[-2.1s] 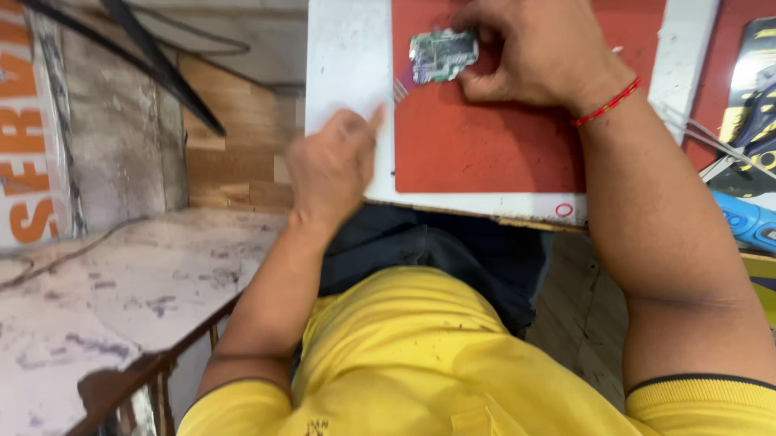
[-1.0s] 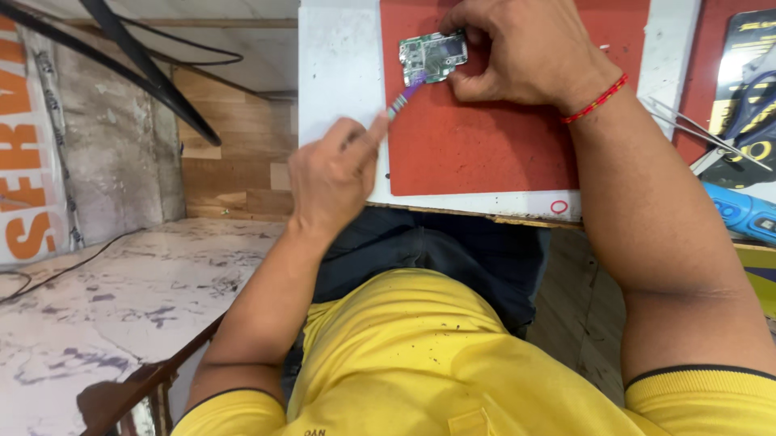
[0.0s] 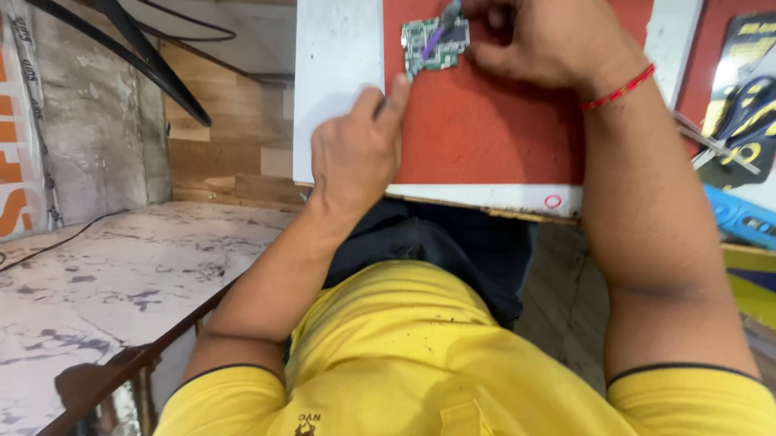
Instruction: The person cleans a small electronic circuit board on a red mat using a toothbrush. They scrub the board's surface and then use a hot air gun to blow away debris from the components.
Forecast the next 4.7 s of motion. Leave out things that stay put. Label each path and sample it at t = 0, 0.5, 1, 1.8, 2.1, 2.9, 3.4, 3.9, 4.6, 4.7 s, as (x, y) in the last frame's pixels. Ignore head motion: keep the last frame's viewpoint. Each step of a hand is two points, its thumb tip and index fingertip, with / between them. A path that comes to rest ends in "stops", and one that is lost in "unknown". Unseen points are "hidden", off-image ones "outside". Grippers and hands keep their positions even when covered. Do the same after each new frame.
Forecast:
purple toothbrush: (409, 76) (396, 102) (386, 103) outside outside outside outside hidden hidden hidden
small green circuit board: (436, 46) (437, 45) (440, 56) (427, 55) (427, 73) (429, 66) (431, 60) (446, 68) (448, 79) (450, 69)
black hot air gun with hose: hidden hidden hidden hidden outside (328, 61) (307, 31) (334, 55) (316, 50) (331, 51)
left hand: (390, 124)/(403, 89) (375, 133)/(392, 104) (362, 130)/(378, 105) unknown

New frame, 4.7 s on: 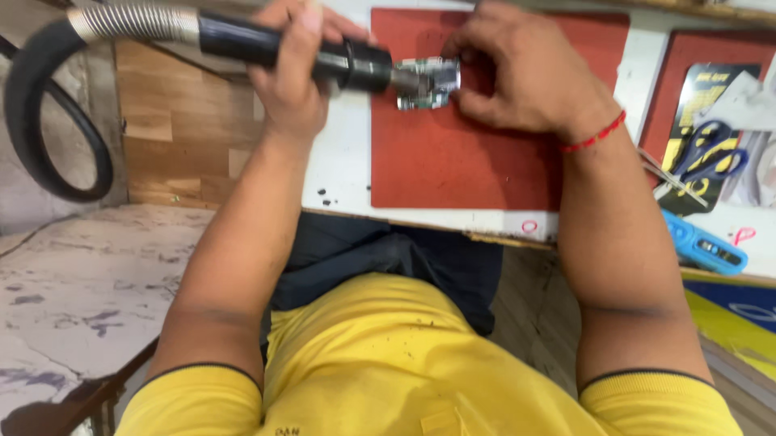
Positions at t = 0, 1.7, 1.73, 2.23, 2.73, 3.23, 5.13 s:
right hand: (464, 93)/(457, 58) (462, 87)/(455, 51) (461, 89)/(454, 52) (470, 88)/(468, 57) (471, 80)/(479, 49) (470, 83)/(468, 50) (476, 82)/(480, 45)

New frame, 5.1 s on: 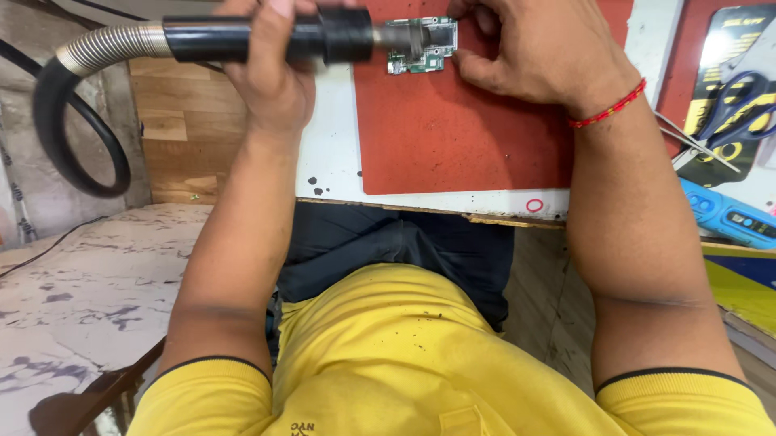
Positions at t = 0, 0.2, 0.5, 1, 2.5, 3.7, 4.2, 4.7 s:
black hot air gun with hose: (289, 38) (280, 37) (286, 48) (291, 36) (306, 53) hidden hidden (316, 46)
left hand: outside/(269, 6) (254, 1)/(263, 1) (275, 23)/(289, 28) (289, 20)/(299, 21) (301, 15)/(316, 33) unknown
right hand: (466, 54)/(468, 12) (470, 49)/(477, 15) (479, 48)/(481, 12) (476, 53)/(469, 18) (474, 49)/(472, 21) (477, 43)/(499, 30) (484, 39)/(501, 21) (480, 36)/(496, 19)

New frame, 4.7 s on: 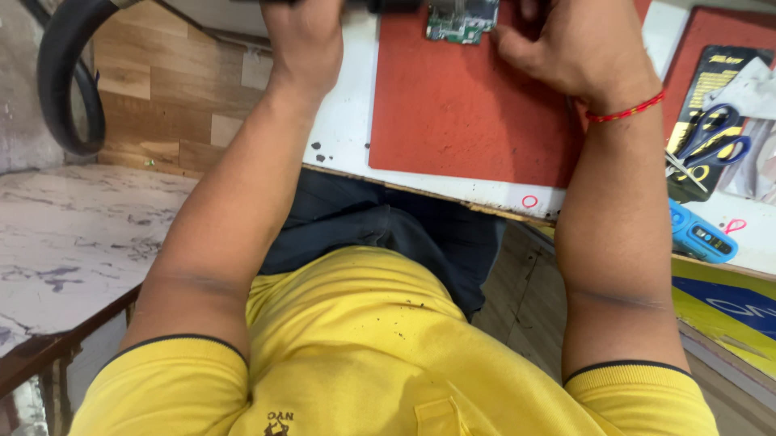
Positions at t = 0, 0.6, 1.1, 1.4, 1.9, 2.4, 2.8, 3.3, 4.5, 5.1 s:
black hot air gun with hose: (354, 2) outside (344, 0) outside outside (360, 8) (363, 9) (352, 5) outside (363, 7)
left hand: outside/(353, 5) outside outside outside outside outside outside outside stops
right hand: (512, 29)/(531, 16) (507, 38)/(504, 1) (507, 39)/(504, 5) (510, 37)/(507, 6) (512, 29)/(511, 4) (512, 33)/(512, 3) (509, 33)/outside (507, 31)/outside (508, 31)/outside (511, 31)/(510, 1)

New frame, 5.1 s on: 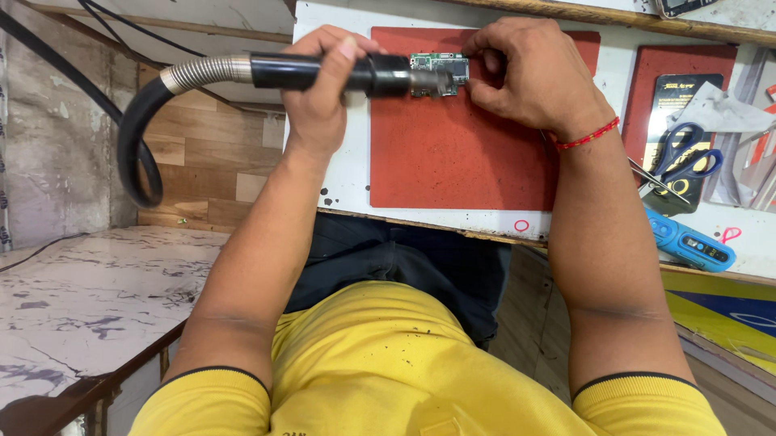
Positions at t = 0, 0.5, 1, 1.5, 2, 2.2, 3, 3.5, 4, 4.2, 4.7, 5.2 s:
black hot air gun with hose: (346, 74) (346, 69) (339, 62) (339, 68) (344, 72) (345, 74) (336, 64) (346, 77) (348, 75) (344, 73) (344, 69) (329, 66)

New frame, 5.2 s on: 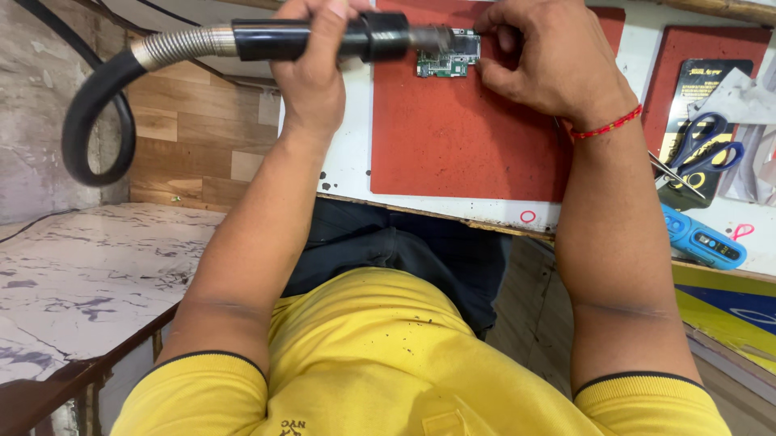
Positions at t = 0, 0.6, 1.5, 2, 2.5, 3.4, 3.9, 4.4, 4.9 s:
black hot air gun with hose: (336, 39) (349, 36) (340, 29) (348, 40) (355, 40) (346, 37) (339, 31) (347, 31) (348, 39)
left hand: (335, 4)/(345, 22) (342, 2)/(355, 9) (334, 2)/(344, 15) (339, 4)/(352, 18) (346, 5)/(357, 19) (342, 2)/(351, 19) (336, 4)/(347, 16) outside/(355, 4) outside/(355, 15)

